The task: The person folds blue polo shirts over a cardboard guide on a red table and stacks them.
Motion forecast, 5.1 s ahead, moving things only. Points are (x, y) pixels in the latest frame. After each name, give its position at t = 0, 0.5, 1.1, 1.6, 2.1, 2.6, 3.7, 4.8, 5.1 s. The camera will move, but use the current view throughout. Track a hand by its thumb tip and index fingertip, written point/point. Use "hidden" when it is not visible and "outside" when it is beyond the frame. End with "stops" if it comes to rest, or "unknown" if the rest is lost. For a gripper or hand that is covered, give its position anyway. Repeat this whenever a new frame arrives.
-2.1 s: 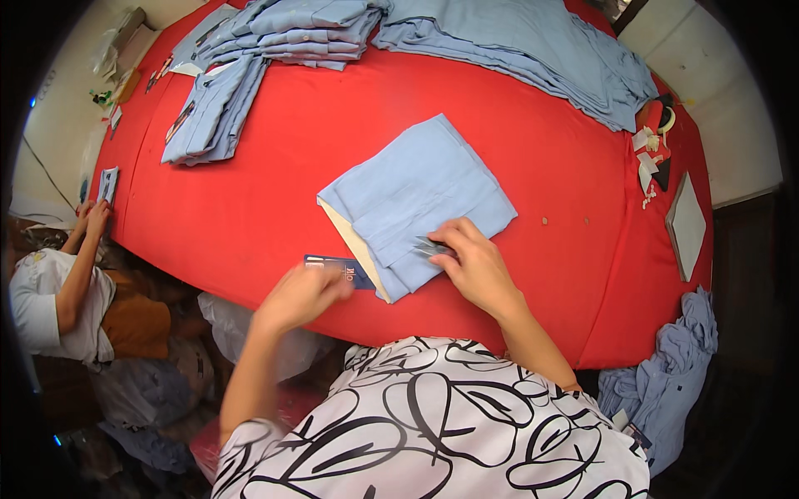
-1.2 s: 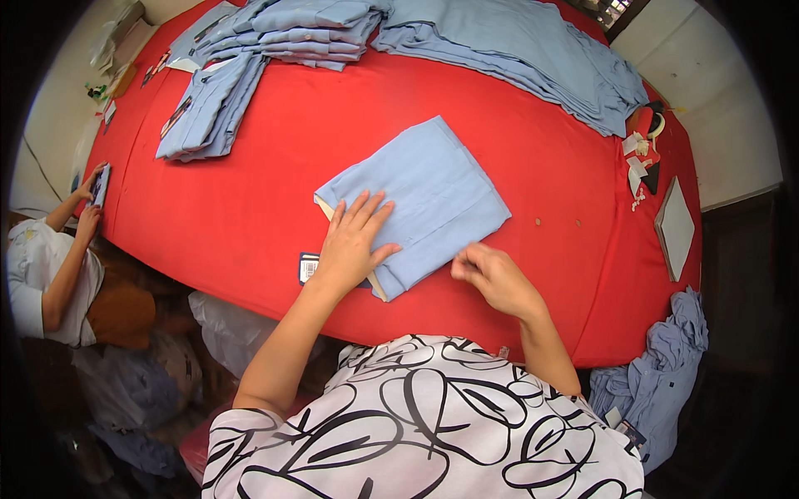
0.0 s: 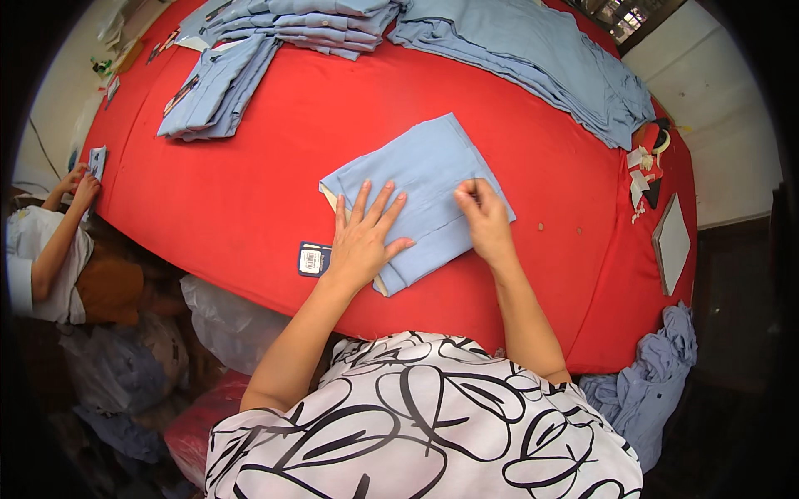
light blue buttoned shirt: (418, 201) (422, 191) (421, 192) (422, 197) (420, 190) (415, 189) (416, 176) (420, 197) (421, 187)
red thread snips: hidden hidden hidden (433, 214) (502, 183) (554, 160) (551, 179) stops
left hand: (409, 245)/(402, 197) (407, 199)/(405, 191) (400, 191)/(397, 192) (412, 195)/(407, 196) (397, 183)/(391, 184) (393, 210)/(395, 199) (396, 169)/(389, 168) (328, 188)/(319, 179) (357, 222)/(346, 209)
right hand: (457, 196)/(458, 193) (434, 199)/(435, 187) (426, 204)/(430, 185) (432, 224)/(438, 208) (419, 213)/(417, 204) (534, 160)/(544, 155) (409, 210)/(427, 169) (366, 309)/(364, 279) (428, 283)/(421, 265)

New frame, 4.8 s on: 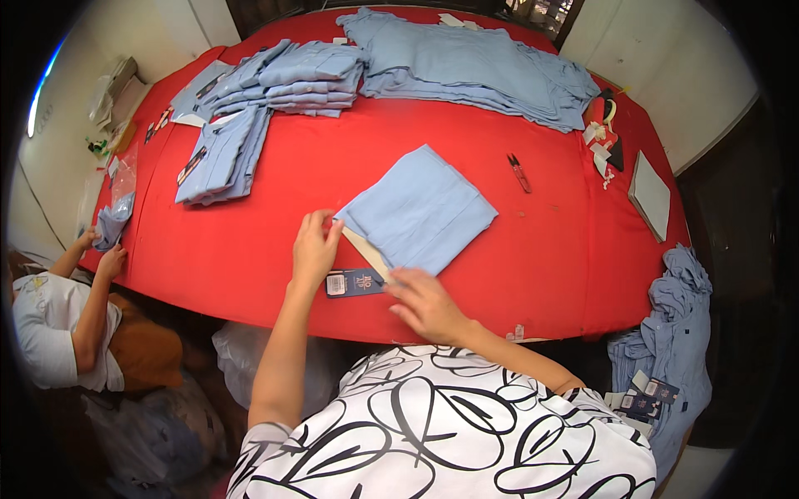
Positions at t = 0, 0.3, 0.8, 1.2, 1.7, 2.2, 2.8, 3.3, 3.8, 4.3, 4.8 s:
left hand: (341, 221)/(332, 216) (369, 248)/(357, 239) (406, 267)/(413, 250) (405, 266)/(413, 254) (403, 268)/(412, 255) (404, 270)/(413, 256) (402, 271)/(412, 257) (392, 271)/(395, 257) (360, 254)/(350, 253) (354, 251)/(351, 247) (359, 254)/(348, 257)
right hand: (392, 313)/(385, 288) (440, 282)/(431, 269) (427, 212)/(431, 209) (423, 211)/(429, 209) (424, 232)/(426, 228) (436, 209)/(439, 207) (430, 179)/(434, 178) (586, 293)/(595, 297) (459, 264)/(460, 259) (452, 265)/(457, 262) (448, 264)/(454, 274)

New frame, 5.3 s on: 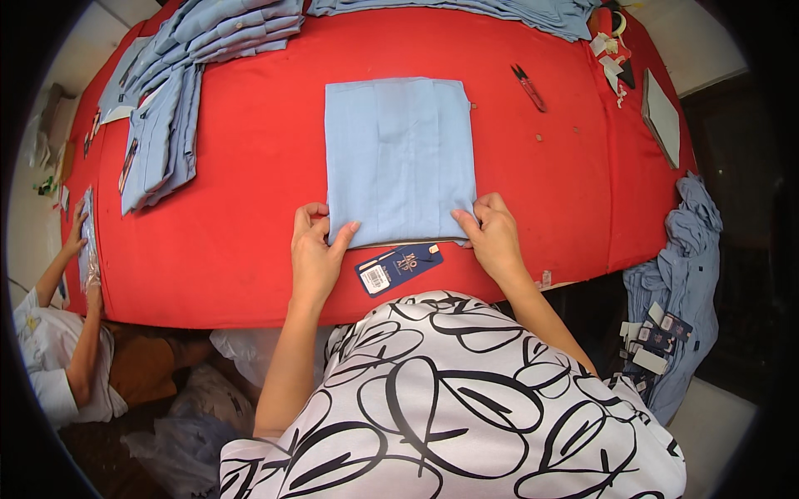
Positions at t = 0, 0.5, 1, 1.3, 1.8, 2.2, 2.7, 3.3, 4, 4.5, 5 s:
light blue buttoned shirt: (399, 161) (428, 161) (426, 166) (414, 170) (405, 175) (400, 177) (392, 165) (162, 123) (160, 143) (145, 137) (145, 137)
red thread snips: (529, 89) (529, 89) (529, 89) (529, 89) (529, 89) (529, 89) (529, 89) (529, 89) (529, 89) (529, 89) (568, 145)
left hand: (356, 223)/(338, 232) (337, 222)/(319, 223) (328, 230)/(314, 232) (331, 236)/(314, 223) (338, 234)/(327, 214) (291, 107)/(295, 107) (332, 116)/(324, 93) (134, 118)/(136, 101) (150, 124)/(138, 135) (107, 75)/(110, 74) outside
right hand: (456, 212)/(469, 223) (442, 219)/(458, 213) (444, 226)/(467, 212) (447, 227)/(466, 207) (482, 215)/(484, 205) (506, 96)/(497, 88) (457, 139)/(448, 100) (251, 66)/(236, 35) (216, 120)/(212, 112) outside (581, 129)/(583, 126)

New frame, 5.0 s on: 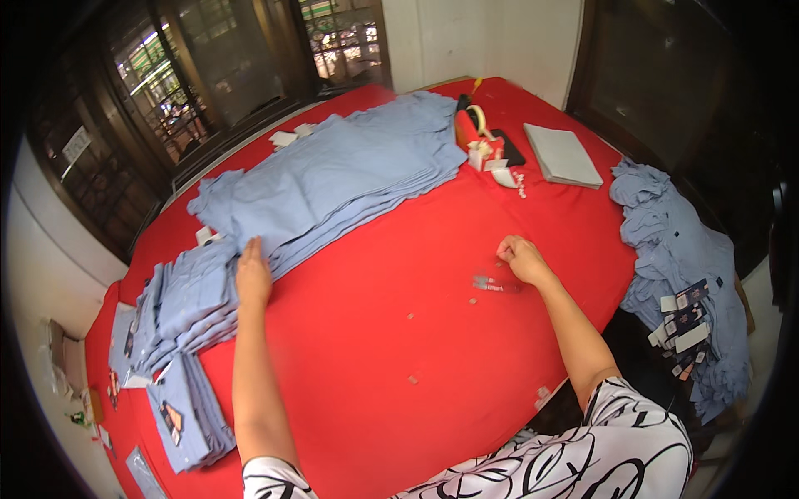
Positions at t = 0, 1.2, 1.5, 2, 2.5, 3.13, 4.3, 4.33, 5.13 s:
red thread snips: (496, 284) (559, 213) stops
light blue buttoned shirt: (331, 168) (475, 309) (479, 313) (473, 368) (470, 477) (393, 314) (418, 358) (418, 358) (409, 339)
left hand: (266, 261)/(259, 242) (408, 222)/(400, 216) (402, 242)/(391, 243) (433, 427)/(438, 410) outside (224, 275)/(190, 264) outside outside (281, 364)/(256, 357)
right hand: (501, 254)/(500, 249) (462, 214)/(457, 203) (411, 275)/(410, 261) (489, 415)/(473, 400) (624, 463)/(616, 465) (469, 169)/(476, 144) (598, 318)/(600, 305) (600, 317)/(603, 303) (443, 218)/(439, 200)

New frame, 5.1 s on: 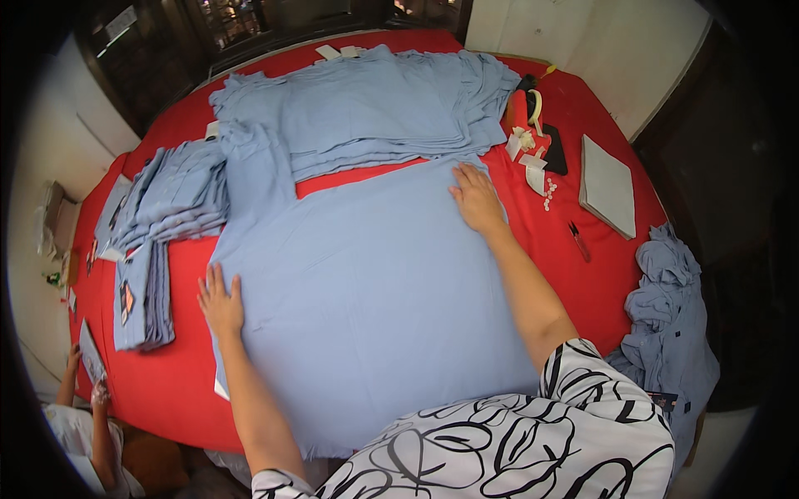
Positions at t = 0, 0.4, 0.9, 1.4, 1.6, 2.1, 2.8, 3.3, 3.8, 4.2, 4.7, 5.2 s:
light blue buttoned shirt: (368, 299) (372, 296) (344, 315) (334, 311) (279, 343) (340, 337) (335, 334) (355, 302) (358, 309) (293, 380) (342, 350) (378, 348)
beige cardboard sheet: (607, 186) (607, 186) (592, 177) (424, 162) (282, 347) (262, 337) (249, 343) (253, 335) (254, 338) (216, 361) (263, 366) (263, 366)
left hand: (236, 279)/(217, 264) (232, 290)/(211, 274) (228, 280)/(206, 269) (212, 298)/(202, 297) (211, 340)/(206, 346) (239, 396)/(235, 403) (270, 329)/(233, 310) (273, 329)/(235, 310) (273, 332)/(235, 311) (274, 342)/(241, 316) (247, 337)/(245, 321) (245, 333)/(244, 328)
right hand: (452, 190)/(456, 170) (499, 166)/(508, 155) (587, 176)/(583, 176) (590, 182)/(563, 145) (339, 271)/(325, 255) (285, 267)/(277, 261) (279, 278)/(277, 275) (283, 176)/(292, 166) (281, 162)/(288, 158) (231, 315)/(223, 302) (310, 245)/(291, 235) (533, 291)/(528, 278)

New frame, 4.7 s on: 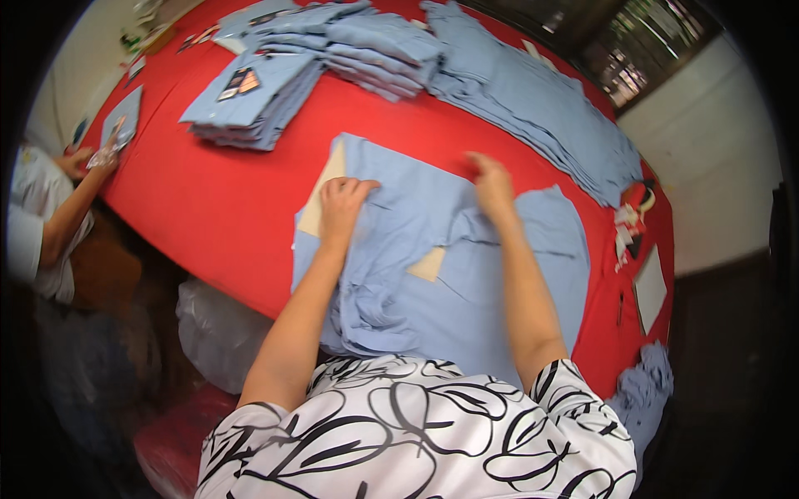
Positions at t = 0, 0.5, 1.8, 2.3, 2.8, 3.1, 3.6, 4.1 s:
light blue buttoned shirt: (456, 268) (470, 288) (450, 288) (447, 287) (451, 287) (449, 285) (446, 278) (460, 247)
left hand: (364, 199)/(377, 185) (362, 195)/(364, 190) (353, 230)/(355, 223) (357, 238)/(355, 216) (358, 246)/(372, 204) (360, 248)/(377, 202) (365, 229)/(366, 218) (353, 202)/(344, 176)
right hand: (479, 173)/(469, 155) (584, 324)/(588, 312) (374, 378)/(367, 331) (506, 290)/(503, 282) (522, 223)/(527, 211) (480, 235)/(501, 212) (368, 363)/(367, 357) (481, 300)/(495, 286)

